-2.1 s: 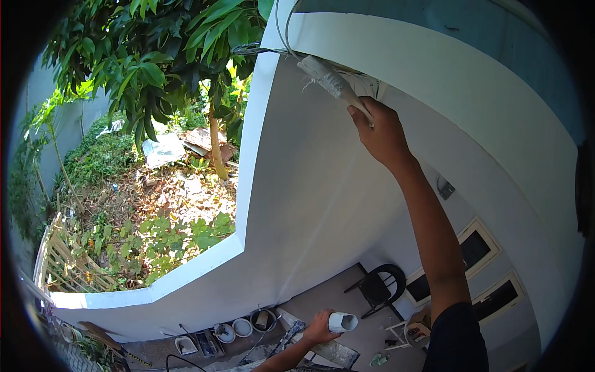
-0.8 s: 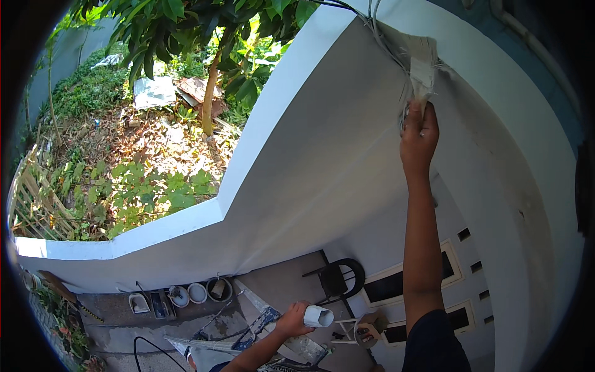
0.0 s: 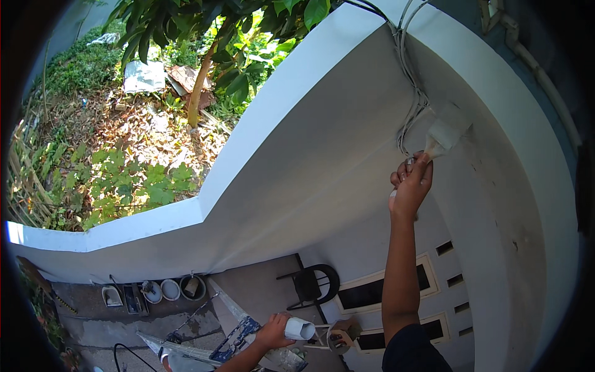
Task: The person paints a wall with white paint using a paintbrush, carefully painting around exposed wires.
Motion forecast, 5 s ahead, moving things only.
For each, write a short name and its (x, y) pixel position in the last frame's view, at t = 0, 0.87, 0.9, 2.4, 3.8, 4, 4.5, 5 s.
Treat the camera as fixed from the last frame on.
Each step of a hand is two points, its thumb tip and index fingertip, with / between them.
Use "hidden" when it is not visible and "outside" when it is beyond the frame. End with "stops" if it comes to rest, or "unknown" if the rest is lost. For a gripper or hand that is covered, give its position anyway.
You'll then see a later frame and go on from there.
paintbrush with wooden handle: (439, 142) (424, 101) (427, 101) (340, 293) (310, 327) (310, 326) (320, 331) (319, 336)
white plastic paint cup: (299, 329) (298, 329) (298, 330) (294, 331) (290, 325) stops
right hand: (426, 152)/(412, 155) (411, 123)/(403, 129) (415, 120)/(407, 126) (344, 310)/(343, 302) (321, 330)/(323, 327) (320, 331)/(323, 326) (337, 336)/(338, 334) (335, 346)/(331, 342)

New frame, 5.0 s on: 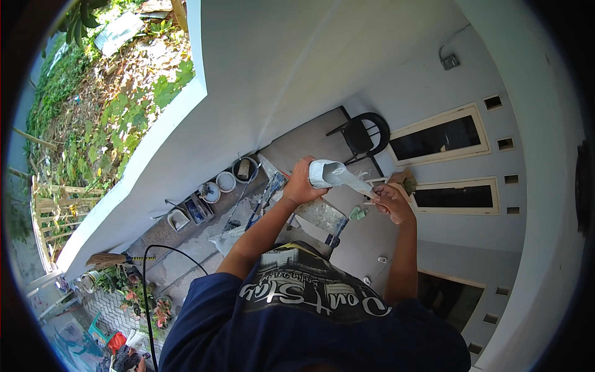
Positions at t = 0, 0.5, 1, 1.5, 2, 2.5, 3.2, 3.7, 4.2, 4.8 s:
paintbrush with wooden handle: (357, 184) (353, 187) (354, 178) (358, 179) (354, 195) (358, 204) (381, 181) (408, 36) outside outside
white plastic paint cup: (324, 173) (325, 174) (326, 177) (328, 177) (328, 176) (328, 177) (329, 174) (329, 179) stops
left hand: (327, 187)/(315, 158) (327, 189)/(317, 160) (327, 190)/(319, 161) (326, 190)/(319, 162) (325, 189)/(318, 160) (325, 192)/(318, 162) (326, 188)/(319, 158) (326, 193)/(318, 165) (329, 194)/(320, 168) (330, 195)/(322, 169)
right hand: (375, 197)/(371, 192) (374, 199)/(372, 192) (365, 187)/(368, 178) (372, 190)/(374, 183) (369, 206)/(371, 197) (375, 214)/(378, 204) (394, 199)/(381, 191) (415, 59)/(395, 62) outside outside

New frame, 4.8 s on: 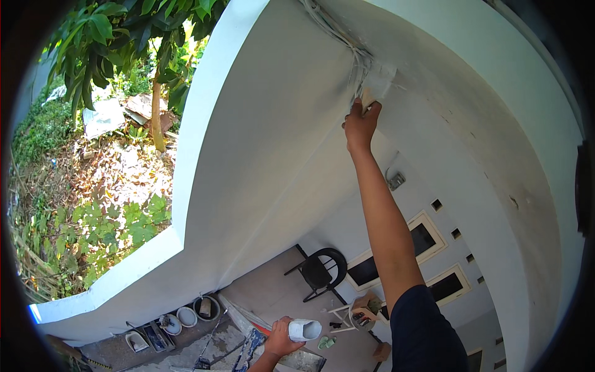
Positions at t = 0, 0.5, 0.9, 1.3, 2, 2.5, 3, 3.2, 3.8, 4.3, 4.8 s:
paintbrush with wooden handle: (373, 90) (333, 56) (348, 68) (383, 100) (314, 70) (327, 50) (297, 50) (293, 63) (297, 20) (322, 20) (350, 31)
right hand: (356, 99)/(364, 101) (308, 66)/(320, 73) (336, 93)/(348, 86) (364, 106)/(371, 110) (295, 109)/(305, 103) (281, 102)/(289, 110) (256, 99)/(278, 100) (259, 89)/(273, 88) (255, 44)/(279, 43) (287, 50)/(299, 62) (312, 60)/(310, 73)

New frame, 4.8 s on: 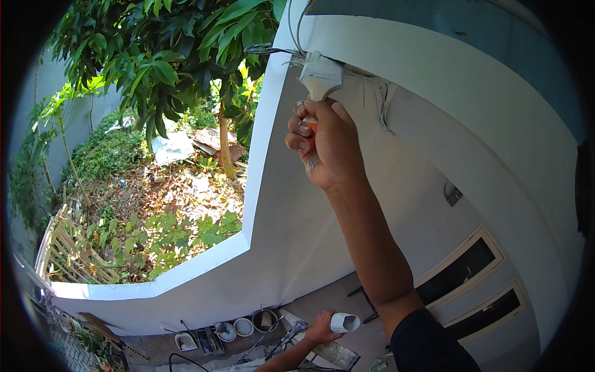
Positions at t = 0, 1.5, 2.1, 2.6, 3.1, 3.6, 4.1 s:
paintbrush with wooden handle: (320, 82) (319, 207) (392, 312) (378, 318) (357, 334) (352, 330) (356, 329)
white plastic paint cup: (345, 323) (341, 323) (337, 320) (332, 323) (331, 326) stops
right hand: (305, 102)/(306, 108) (332, 243)/(327, 227) (393, 334)/(395, 329) (389, 333)/(390, 326) (373, 343)/(374, 333) (368, 336)/(365, 332) (369, 333)/(369, 330)

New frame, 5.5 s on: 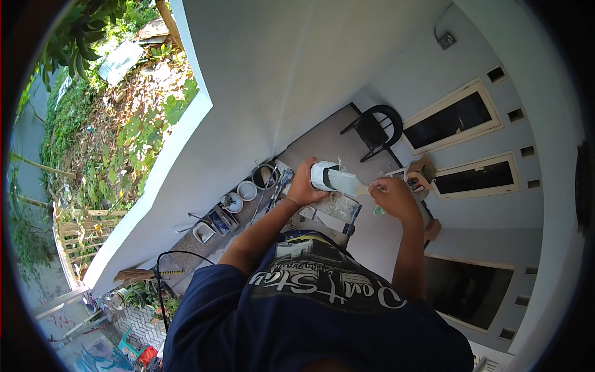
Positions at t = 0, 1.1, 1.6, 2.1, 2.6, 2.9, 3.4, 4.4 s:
paintbrush with wooden handle: (351, 184) (348, 184) (371, 151) outside outside hidden outside outside
right hand: (371, 188)/(371, 188) (369, 191)/(365, 189) (394, 169)/(390, 162) outside outside outside outside outside

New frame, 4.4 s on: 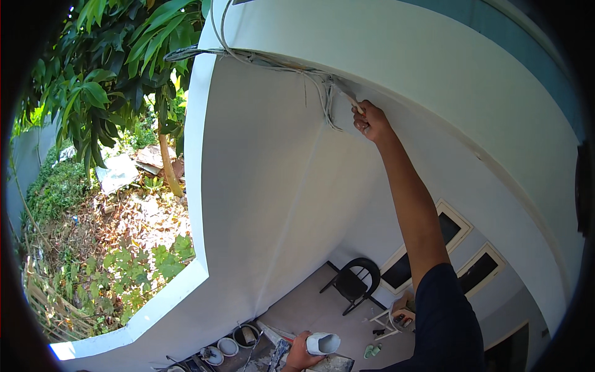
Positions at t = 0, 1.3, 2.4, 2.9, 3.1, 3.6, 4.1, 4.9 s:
paintbrush with wooden handle: (350, 96) (355, 95) (336, 219) (359, 317) (364, 325) (360, 332) (356, 334) (366, 335)
right hand: (362, 100)/(360, 106) (361, 98)/(360, 101) (350, 235)/(347, 239) (371, 330)/(367, 327) (378, 335)/(375, 337) (375, 339)/(366, 345) (367, 346)/(363, 350) (381, 346)/(379, 342)

